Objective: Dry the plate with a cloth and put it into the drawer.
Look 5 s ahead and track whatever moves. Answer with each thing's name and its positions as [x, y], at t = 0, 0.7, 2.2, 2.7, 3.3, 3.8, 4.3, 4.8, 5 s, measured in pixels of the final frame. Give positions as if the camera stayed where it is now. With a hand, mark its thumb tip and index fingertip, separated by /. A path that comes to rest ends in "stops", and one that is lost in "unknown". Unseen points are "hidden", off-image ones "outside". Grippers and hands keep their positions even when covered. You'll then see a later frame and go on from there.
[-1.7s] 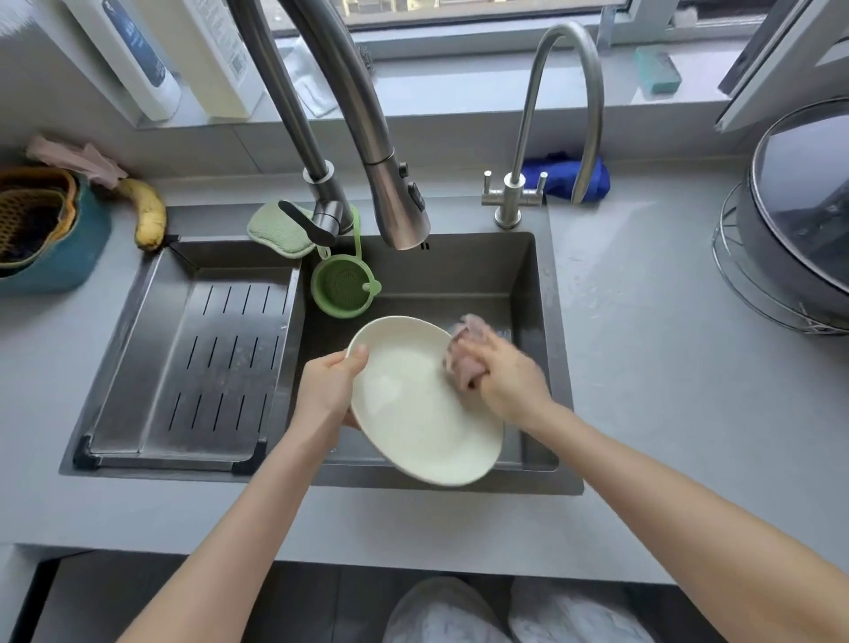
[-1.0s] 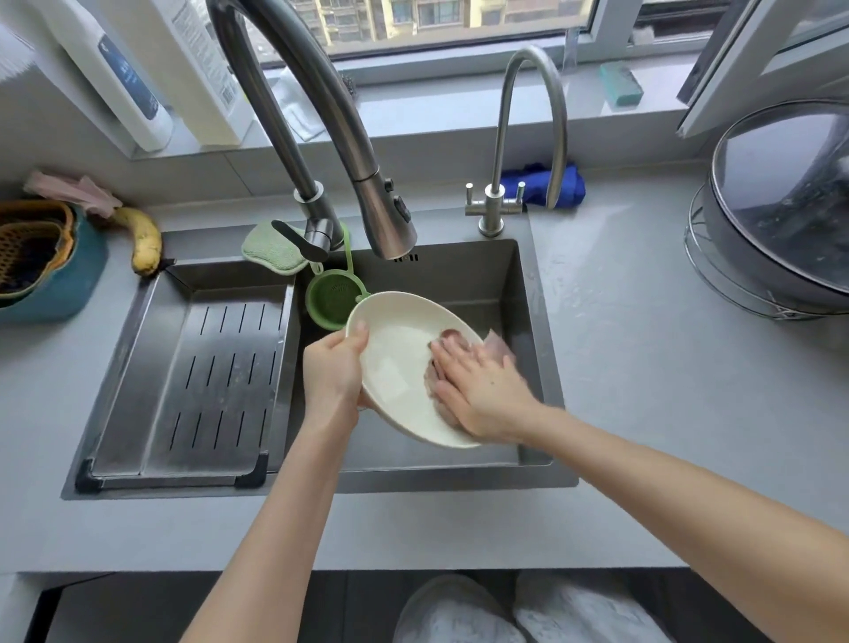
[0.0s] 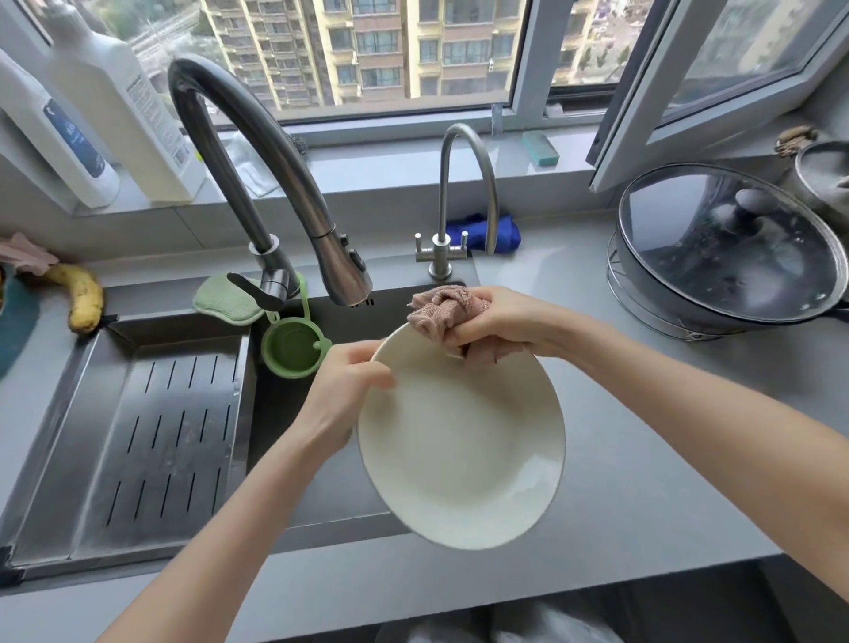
cream plate: [462, 435] [503, 441] hidden hidden hidden hidden hidden hidden hidden
pink cloth: [458, 321] [600, 430] hidden hidden hidden hidden hidden hidden hidden
left hand: [393, 387]/[415, 377] [449, 441]/[458, 419] unknown
right hand: [448, 346]/[420, 313] [569, 450]/[568, 419] unknown

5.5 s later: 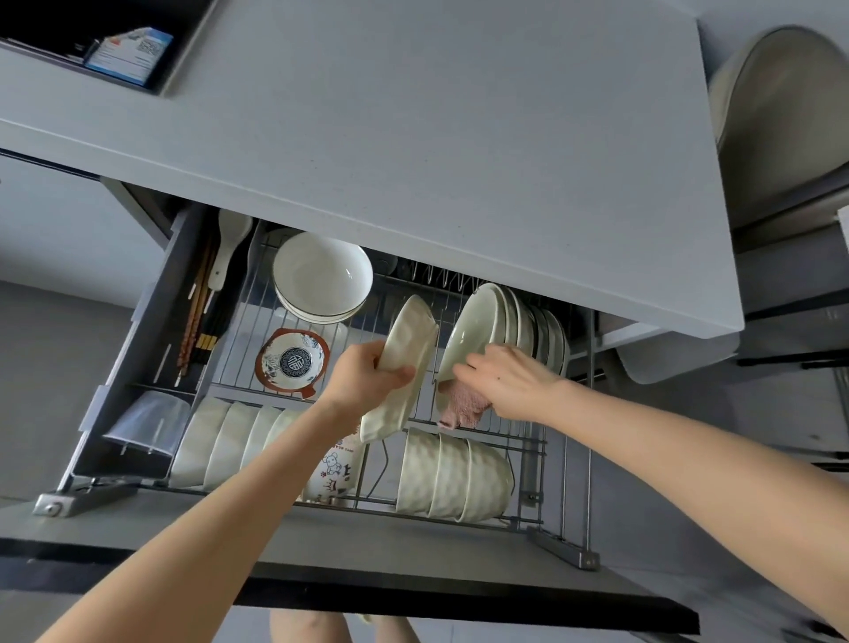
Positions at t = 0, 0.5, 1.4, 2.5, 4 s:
cream plate: [401, 367] [411, 355] [443, 339] [470, 347] hidden
pink cloth: [463, 403] [474, 394] [514, 429] [544, 411] [214, 301]
dish rack drawer: [352, 418] [352, 418] [352, 418] [352, 418] [364, 390]
cream deep dish: [471, 338] [467, 333] [492, 340] [492, 340] hidden
left hand: [412, 369]/[406, 365] [423, 354]/[417, 349] [460, 330]/[458, 321] [471, 346]/[456, 333] [104, 417]/[114, 400]
right hand: [500, 373]/[464, 366] [502, 367]/[472, 359] [566, 413]/[532, 406] [556, 448]/[560, 401] [183, 327]/[204, 234]

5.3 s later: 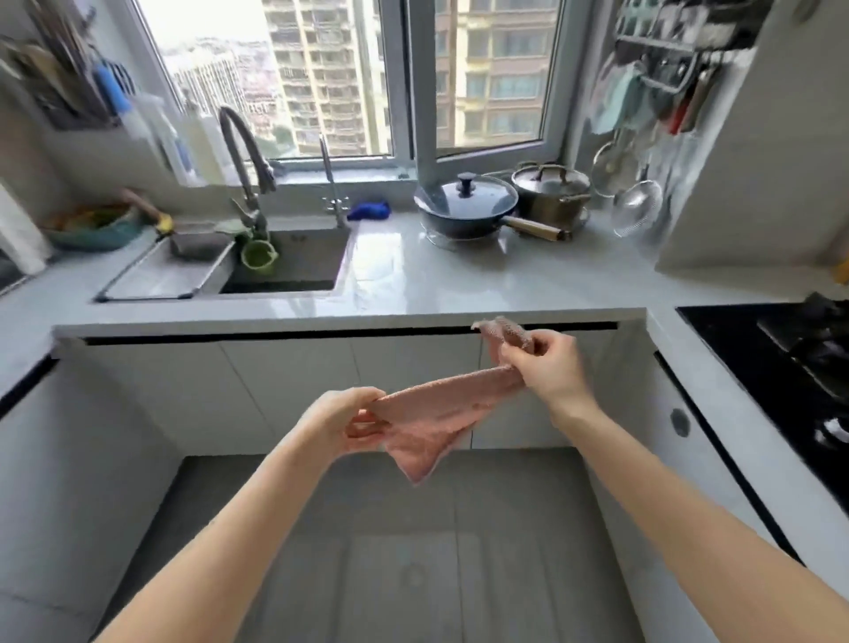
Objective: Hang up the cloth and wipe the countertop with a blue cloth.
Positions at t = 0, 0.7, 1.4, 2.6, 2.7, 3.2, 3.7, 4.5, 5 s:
pink cloth: [444, 404] [263, 201] [225, 115] [267, 158] stops
blue cloth: [367, 211] [367, 211] [367, 211] [357, 209] [358, 210] [387, 220] [340, 234] [347, 262] [442, 274]
left hand: [387, 403]/[386, 405] [200, 163]/[192, 171] [174, 109]/[164, 103] [313, 203]/[316, 204] [314, 208]/[317, 210] [311, 224]/[315, 227] [295, 239]/[301, 241] [309, 246]/[318, 247] [304, 237]/[312, 239]
right hand: [503, 348]/[511, 366] [302, 155]/[313, 161] [266, 94]/[278, 103] [365, 216]/[361, 204] [372, 213]/[363, 206] [395, 228]/[390, 220] [351, 236]/[348, 225] [345, 271]/[346, 261] [423, 280]/[446, 277]

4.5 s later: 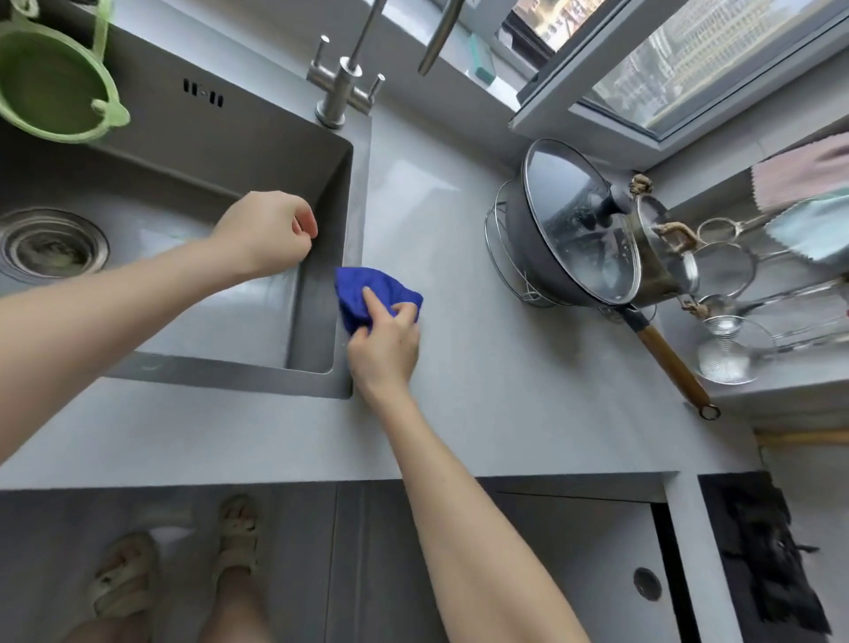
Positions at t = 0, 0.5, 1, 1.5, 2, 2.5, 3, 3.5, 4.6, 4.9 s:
blue cloth: [374, 297] [536, 390] [478, 335] [467, 258] [463, 199] [357, 213] [415, 225] [492, 392] [495, 407] [381, 353]
left hand: [295, 225]/[314, 231] [295, 209]/[314, 214] [311, 183]/[328, 192] [319, 156]/[336, 162] [301, 121]/[323, 129] [281, 124]/[305, 132] [286, 165]/[305, 171] [241, 219]/[256, 224] [299, 216]/[310, 221] [378, 204]/[374, 214]
right hand: [370, 326]/[368, 287] [504, 392]/[535, 395] [484, 327]/[493, 323] [439, 279]/[453, 253] [451, 212]/[469, 180] [371, 246]/[337, 228] [417, 259]/[399, 223] [472, 420]/[478, 377] [498, 413]/[496, 364] [372, 397]/[350, 352]

